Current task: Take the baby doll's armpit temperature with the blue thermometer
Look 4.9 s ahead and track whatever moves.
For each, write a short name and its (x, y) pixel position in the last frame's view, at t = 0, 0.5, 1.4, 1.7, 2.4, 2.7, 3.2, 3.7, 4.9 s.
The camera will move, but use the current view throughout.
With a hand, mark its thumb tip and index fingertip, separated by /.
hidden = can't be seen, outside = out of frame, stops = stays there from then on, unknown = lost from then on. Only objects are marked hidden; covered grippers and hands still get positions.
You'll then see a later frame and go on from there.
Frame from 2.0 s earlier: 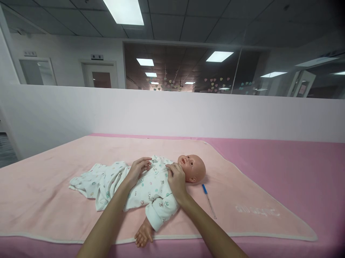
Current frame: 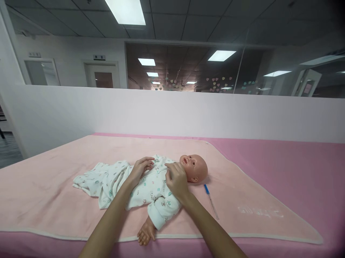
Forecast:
left hand: (152, 161)/(155, 160) (158, 172)/(162, 169) (158, 171)/(159, 172) (157, 171)/(160, 172) (158, 171)/(161, 171) (158, 171)/(161, 172) (158, 170)/(161, 171) (158, 171)/(161, 172) (159, 171)/(158, 168)
right hand: (169, 171)/(164, 166) (163, 170)/(162, 172) (161, 174)/(160, 169) (161, 173)/(159, 168) (161, 175)/(159, 168) (159, 175)/(159, 168) (159, 175)/(159, 169) (158, 175)/(158, 172) (160, 175)/(158, 173)

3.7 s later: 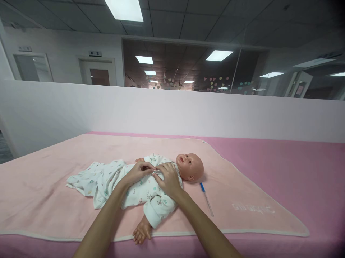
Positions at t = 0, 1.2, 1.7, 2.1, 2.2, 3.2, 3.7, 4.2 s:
left hand: (155, 169)/(157, 171) (155, 169)/(155, 167) (154, 168)/(155, 166) (153, 165)/(155, 167) (153, 165)/(156, 167) (142, 175)/(142, 171) (141, 181)/(145, 178) (141, 178)/(141, 177)

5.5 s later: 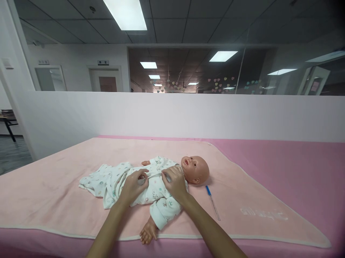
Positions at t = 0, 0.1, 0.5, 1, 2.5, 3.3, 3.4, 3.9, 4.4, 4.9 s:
left hand: (147, 180)/(149, 173) (146, 180)/(149, 173) (154, 164)/(156, 162) (175, 175)/(178, 167) (163, 154)/(161, 166) (158, 161)/(153, 165) stops
right hand: (164, 174)/(162, 175) (164, 174)/(163, 175) (172, 175)/(168, 171) (212, 211)/(216, 212) (169, 161)/(167, 162) (173, 172)/(170, 174) (175, 176)/(173, 178) (198, 153)/(192, 160) (201, 160)/(196, 155) (198, 161)/(194, 162)

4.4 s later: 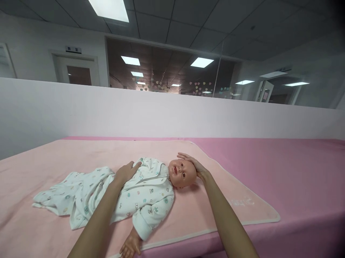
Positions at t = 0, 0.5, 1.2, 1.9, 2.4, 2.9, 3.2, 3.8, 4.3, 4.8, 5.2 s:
left hand: (140, 163)/(136, 167) (140, 163)/(136, 168) (140, 163)/(136, 169) (140, 163)/(136, 169) (143, 166)/(132, 172) (143, 165)/(132, 170) (142, 166)/(133, 169) (135, 170)/(134, 161) (132, 170)/(133, 161) (134, 172)/(133, 170) (135, 174)/(136, 168)
right hand: (185, 158)/(180, 154) (182, 159)/(179, 161) (184, 159)/(179, 159) (184, 158)/(179, 155) (184, 158)/(179, 159) (183, 158)/(178, 159) (185, 157)/(181, 152) (184, 158)/(179, 157) (183, 157)/(178, 158) stops

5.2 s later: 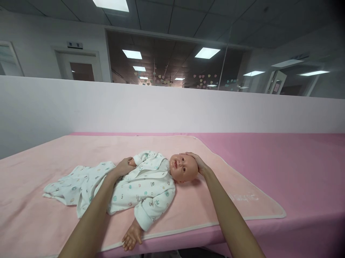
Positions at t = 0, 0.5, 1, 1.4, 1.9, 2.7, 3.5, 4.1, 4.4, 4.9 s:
left hand: (137, 168)/(138, 162) (136, 167)/(137, 167) (135, 165)/(136, 161) (137, 158)/(137, 152) (149, 160)/(151, 162) (145, 160)/(148, 159) (143, 159)/(144, 164) (135, 153)/(139, 152) stops
right hand: (186, 153)/(181, 155) (185, 152)/(180, 153) (185, 153)/(182, 154) (191, 151)/(190, 151) (154, 175)/(152, 179) (156, 161)/(152, 162) unknown

